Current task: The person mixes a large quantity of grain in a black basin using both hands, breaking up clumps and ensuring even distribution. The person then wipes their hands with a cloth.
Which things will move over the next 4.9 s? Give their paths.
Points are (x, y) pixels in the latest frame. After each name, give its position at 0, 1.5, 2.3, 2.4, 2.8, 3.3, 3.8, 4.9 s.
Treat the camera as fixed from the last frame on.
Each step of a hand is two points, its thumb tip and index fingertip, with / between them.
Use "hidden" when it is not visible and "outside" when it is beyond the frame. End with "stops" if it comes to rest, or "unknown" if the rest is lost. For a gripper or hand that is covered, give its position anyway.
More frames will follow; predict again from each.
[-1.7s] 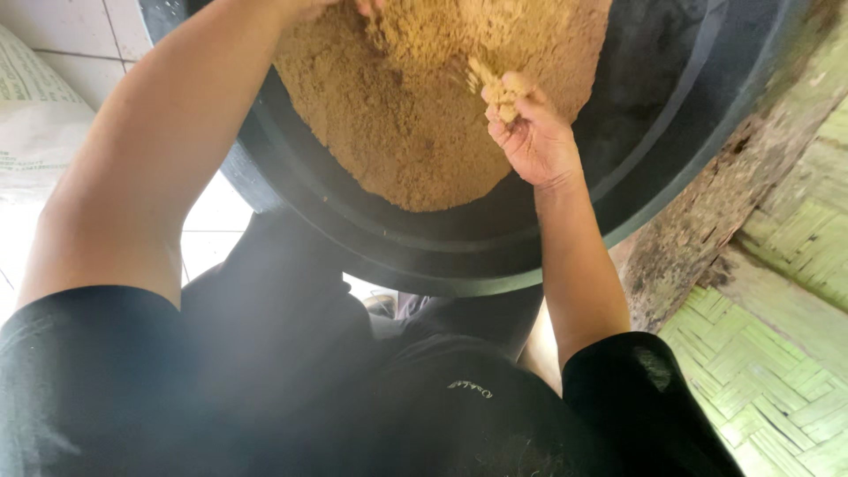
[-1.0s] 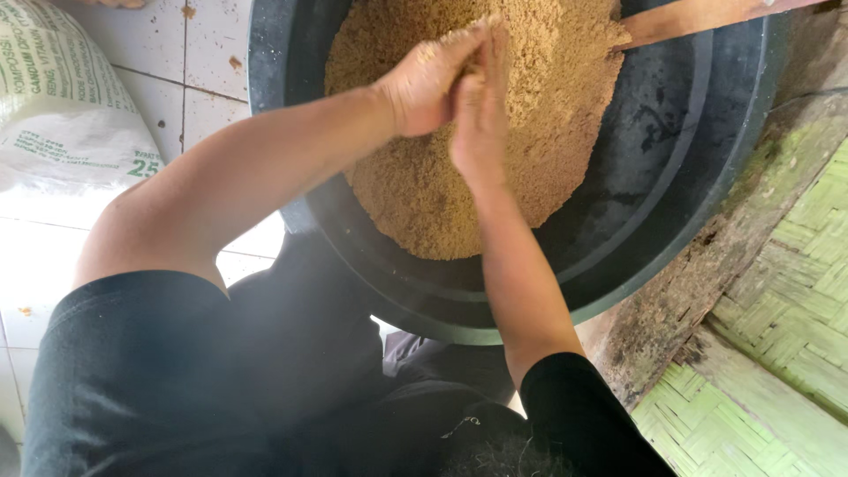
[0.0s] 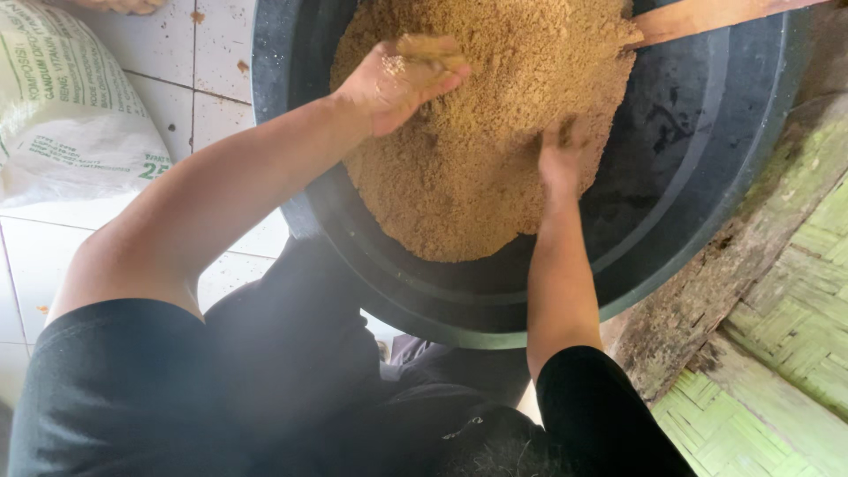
brown ground grain: (477, 117) (481, 125) (491, 112) stops
left hand: (440, 56)/(438, 36) (392, 55)/(372, 26) (377, 35)/(376, 13) (377, 33)/(369, 8) (383, 80)/(354, 36) (383, 59)/(361, 22) (385, 64)/(363, 26) (388, 95)/(385, 64)
right hand: (554, 121)/(569, 102) (445, 88)/(446, 38) unknown

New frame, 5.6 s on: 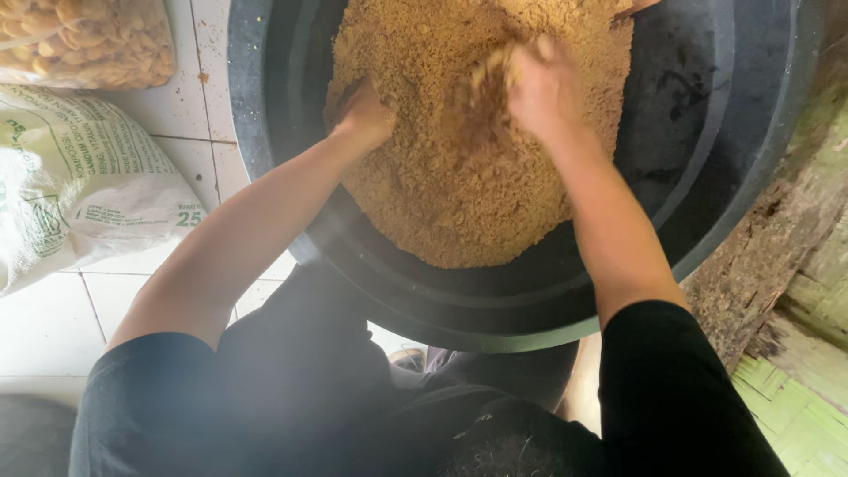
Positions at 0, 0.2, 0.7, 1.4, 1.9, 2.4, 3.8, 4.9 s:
brown ground grain: (474, 117) (472, 120) (464, 120) (474, 97) (473, 101) (473, 126) (476, 100) (472, 121)
left hand: (389, 101)/(371, 82) (388, 107)/(372, 88) (388, 106)/(374, 89) (406, 120)/(402, 105) (535, 142)/(524, 115) (510, 194)/(584, 165) (461, 140)/(477, 133) (454, 159)/(511, 148)
right hand: (506, 76)/(505, 63) (494, 82)/(537, 55) (553, 137)/(559, 109) (512, 169)/(518, 154) (615, 204)/(584, 194) (645, 264)/(634, 249) (578, 200)/(560, 150) (677, 260)/(655, 170)

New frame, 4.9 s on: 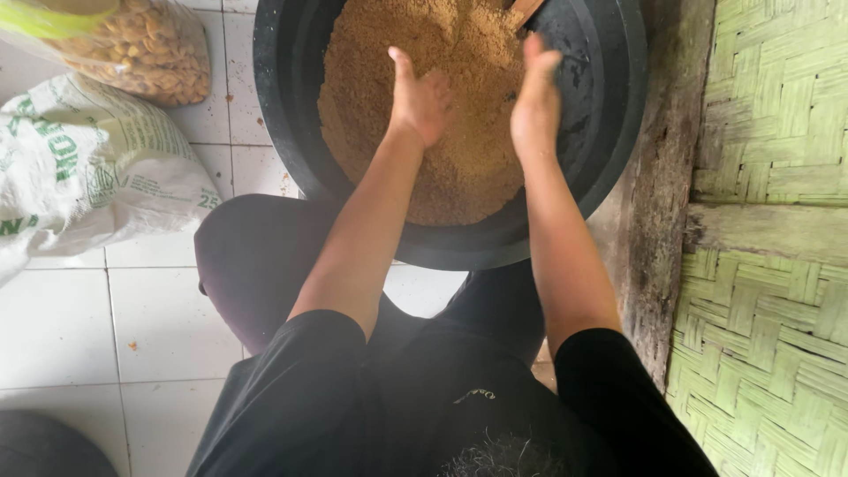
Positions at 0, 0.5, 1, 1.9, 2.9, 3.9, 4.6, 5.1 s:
left hand: (395, 45)/(442, 67) outside/(416, 11) (143, 34)/outside (276, 18)/outside outside outside unknown
right hand: (536, 65)/(524, 42) (507, 126)/(511, 117) (492, 272)/(500, 249) (482, 265)/(513, 218) outside unknown

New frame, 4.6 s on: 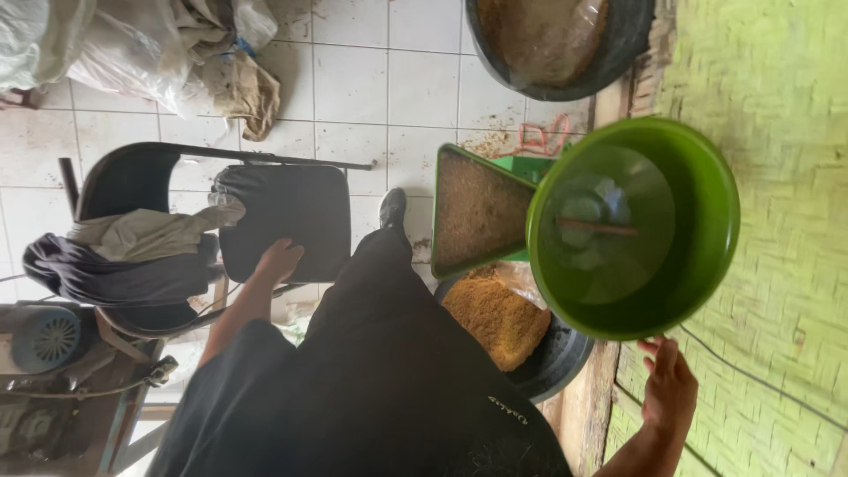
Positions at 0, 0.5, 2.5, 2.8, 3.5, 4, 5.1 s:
left hand: (302, 246)/(288, 235) (283, 184)/(268, 174) unknown
right hand: (675, 337)/(657, 332) (648, 327)/(642, 327) (602, 50)/(614, 62) (567, 17)/(574, 32) outside outside outside

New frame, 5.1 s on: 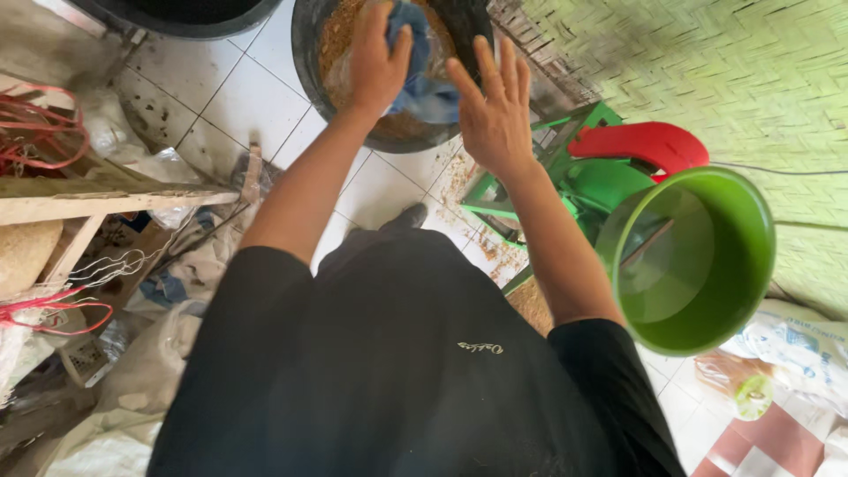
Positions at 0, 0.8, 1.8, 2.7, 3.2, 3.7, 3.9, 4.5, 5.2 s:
blue cloth: (417, 66) (520, 29) outside (512, 41) outside (511, 13) outside (545, 14) (469, 25)
left hand: (428, 36)/(416, 16) (458, 32)/outside outside (513, 42)/(534, 24) (527, 53)/(525, 12) outside outside (414, 15)/(410, 11) (442, 2)/outside
right hand: (463, 108)/(464, 72) (521, 16)/(525, 3) (425, 7)/outside outside (626, 13)/outside outside (504, 41)/(503, 18) (559, 4)/outside (457, 254)/(472, 249)

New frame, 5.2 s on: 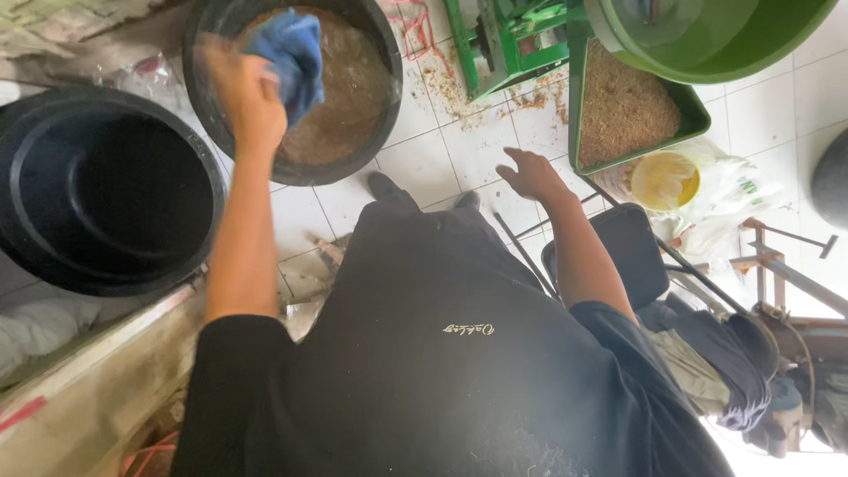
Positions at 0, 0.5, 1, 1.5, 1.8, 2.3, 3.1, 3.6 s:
blue cloth: (288, 64) (440, 181) (466, 173) (398, 163) (386, 160) (294, 213) (341, 163) (439, 219)
left hand: (255, 82)/(246, 68) (407, 161)/(402, 148) (332, 142)/(323, 118) (345, 126)/(426, 125) (411, 167)/(390, 111) (390, 124)/(408, 86) (398, 131)/(405, 99) unknown
right hand: (497, 183)/(505, 161) (470, 206)/(465, 155) (472, 213)/(462, 205) (443, 136)/(438, 117) (412, 175)/(405, 155) (342, 240)/(331, 229) (374, 200)/(366, 187) (462, 242)/(455, 239)

